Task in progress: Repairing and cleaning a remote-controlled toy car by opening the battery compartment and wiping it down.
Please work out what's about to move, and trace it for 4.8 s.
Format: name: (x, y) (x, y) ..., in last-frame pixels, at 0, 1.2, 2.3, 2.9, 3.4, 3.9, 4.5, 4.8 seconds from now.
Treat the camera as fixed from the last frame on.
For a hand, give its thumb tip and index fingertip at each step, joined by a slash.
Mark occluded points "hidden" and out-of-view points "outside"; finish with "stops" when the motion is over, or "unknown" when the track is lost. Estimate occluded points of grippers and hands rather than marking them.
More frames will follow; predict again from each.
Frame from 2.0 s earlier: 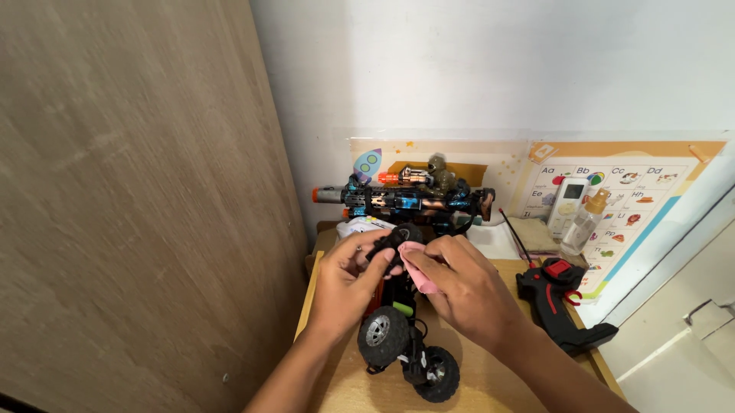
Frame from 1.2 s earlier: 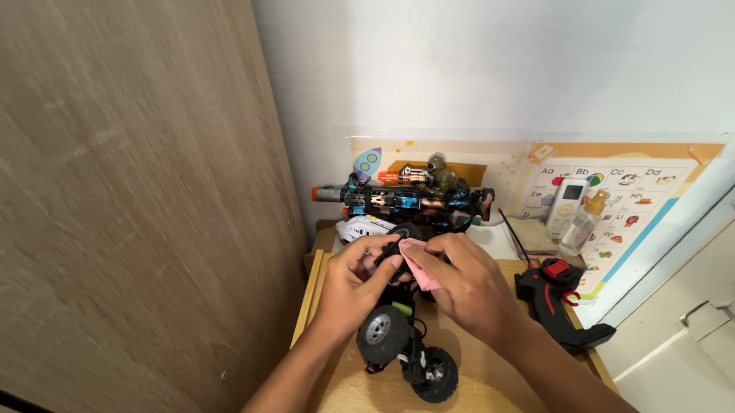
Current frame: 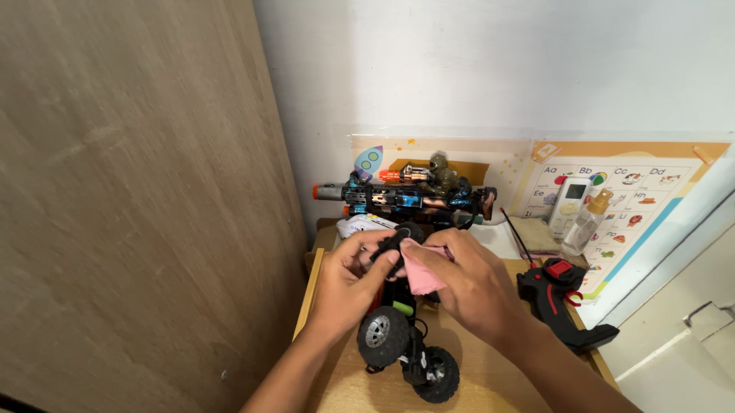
left hand: (394, 257)/(395, 237) (396, 261)/(398, 244) (393, 260)/(395, 244) (396, 260)/(396, 245) (399, 265)/(400, 248) (399, 266)/(401, 254) (392, 260)/(392, 245) (401, 267)/(401, 253)

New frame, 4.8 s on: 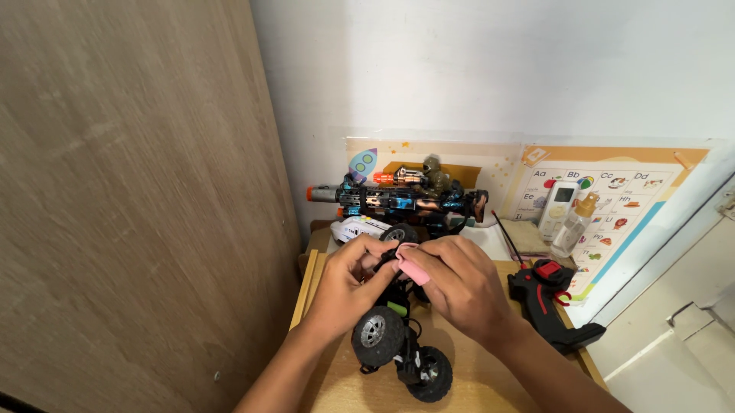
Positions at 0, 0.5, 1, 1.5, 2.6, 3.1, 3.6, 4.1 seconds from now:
pink cleaning cloth: (411, 266) (410, 265) (423, 253) (420, 251) (409, 264) (398, 269) (410, 268) (411, 269)
left hand: (396, 267)/(396, 253) (394, 263)/(393, 249) (385, 252)/(384, 242) (374, 245)/(365, 238) (386, 250)/(388, 230) (382, 250)/(385, 233) (390, 257)/(393, 238) (391, 259)/(393, 240)
right hand: (421, 273)/(408, 248) (418, 272)/(406, 247) (427, 259)/(423, 239) (432, 259)/(417, 237) (416, 268)/(406, 254) (410, 291)/(393, 270) (415, 277)/(411, 261) (412, 279)/(411, 257)

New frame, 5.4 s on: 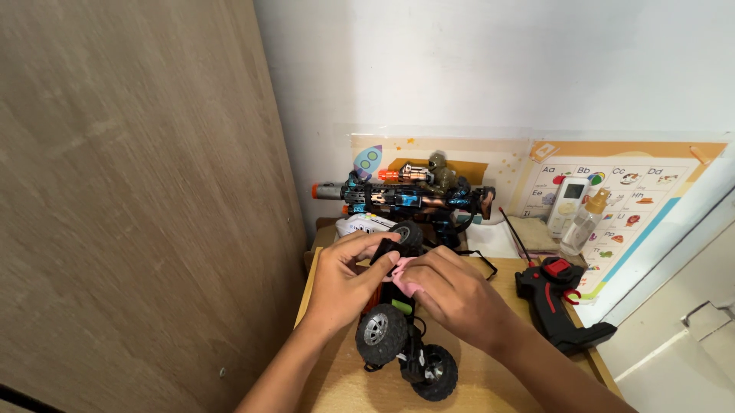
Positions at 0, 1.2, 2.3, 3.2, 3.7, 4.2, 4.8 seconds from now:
pink cleaning cloth: (403, 275) (402, 279) (406, 281) (414, 278) (419, 272) (417, 274) (411, 279)
right hand: (410, 286)/(407, 275) (408, 293)/(406, 275) (410, 293)/(405, 276) (416, 292)/(415, 269) (414, 283)/(416, 258) (407, 284)/(417, 264) (412, 289)/(412, 269)

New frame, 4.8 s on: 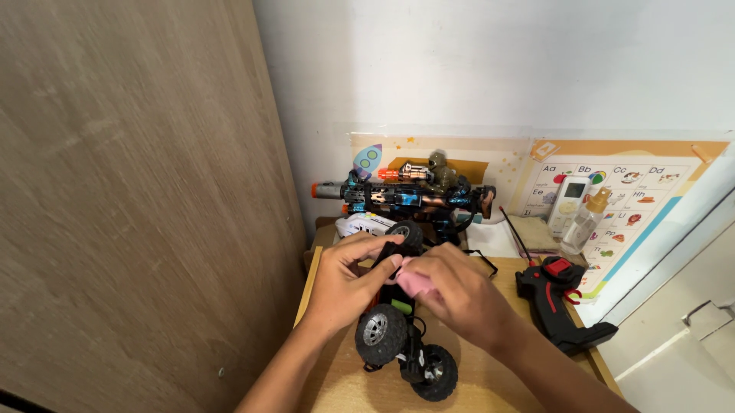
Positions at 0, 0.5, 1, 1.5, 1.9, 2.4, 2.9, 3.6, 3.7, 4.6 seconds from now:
pink cleaning cloth: (412, 278) (421, 269) (429, 259) (420, 266) (417, 271) (412, 264) (416, 252) (418, 249) (416, 248) (410, 253)
left hand: (398, 260)/(404, 240) (400, 259)/(404, 239) (390, 242)/(415, 228) (395, 255)/(415, 235) (394, 263)/(399, 241) (378, 247)/(385, 246) (388, 242)/(392, 253) (386, 241)/(388, 252) (390, 243)/(392, 253) (383, 241)/(388, 251)
right hand: (413, 287)/(413, 267) (418, 279)/(423, 255) (426, 264)/(426, 249) (418, 274)/(415, 252) (417, 275)/(406, 258) (412, 277)/(402, 267) (419, 261)/(408, 239) (423, 272)/(406, 250) (418, 269)/(403, 248) (412, 268)/(402, 254)

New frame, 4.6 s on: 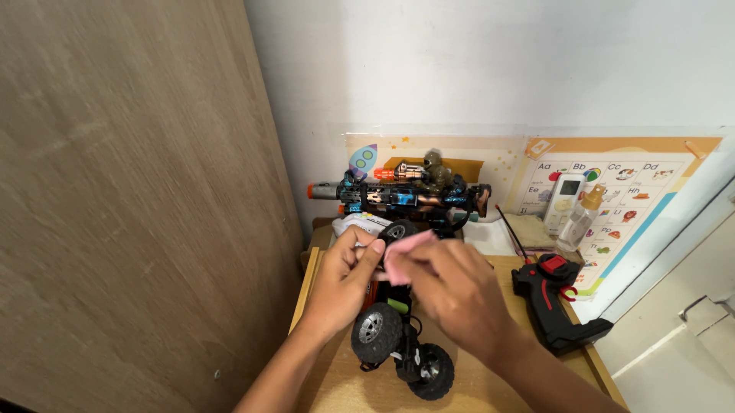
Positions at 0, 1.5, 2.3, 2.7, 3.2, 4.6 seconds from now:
pink cleaning cloth: (404, 256) (409, 247) (410, 249) (410, 256) (411, 272) (437, 259)
black plastic battery cover: (385, 256) (393, 272) (391, 265) (392, 267) (391, 270) (383, 260)
left hand: (378, 243)/(382, 254) (385, 248)/(389, 260) (383, 247)/(386, 257) (386, 249)/(389, 260) (391, 252)/(391, 264) (371, 239)/(372, 248)
right hand: (406, 271)/(395, 257) (415, 271)/(399, 258) (416, 269)/(406, 257) (415, 277)/(410, 268) (405, 292)/(404, 284) (448, 236)/(438, 236)

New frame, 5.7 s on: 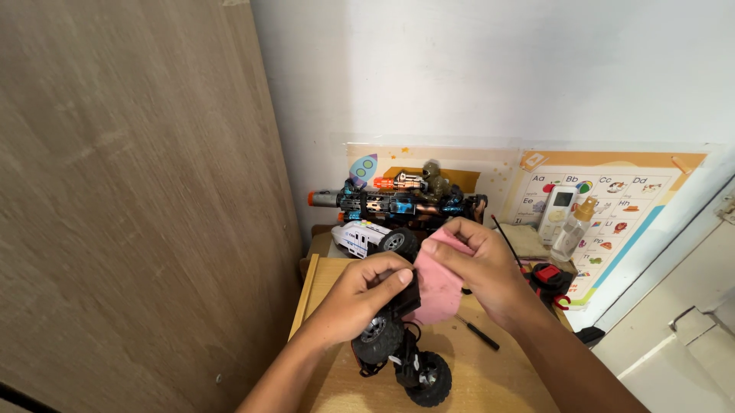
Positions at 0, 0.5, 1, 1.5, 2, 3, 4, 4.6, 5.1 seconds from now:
pink cleaning cloth: (438, 279) (422, 265) (428, 282) (426, 279) (419, 261) (410, 250) (427, 248) (423, 256) (420, 267)
black plastic battery cover: (402, 293) (397, 283) (396, 287) (401, 285) (396, 271) (384, 237) (414, 227) (403, 246) (405, 242)
left hand: (408, 275)/(411, 286) (391, 262)/(400, 267) (396, 263)/(405, 267) (396, 261)/(406, 266) (384, 251)/(397, 250) (383, 249)/(386, 236) (412, 242)/(426, 210) (402, 261)/(414, 223) (400, 259)/(411, 217)
right hand: (434, 247)/(434, 247) (434, 264)/(415, 240) (443, 278)/(434, 272) (449, 275)/(435, 277) (420, 278)/(411, 244) (413, 266)/(399, 244) (431, 265)/(427, 249) (430, 276)/(421, 260) (430, 284)/(419, 268)

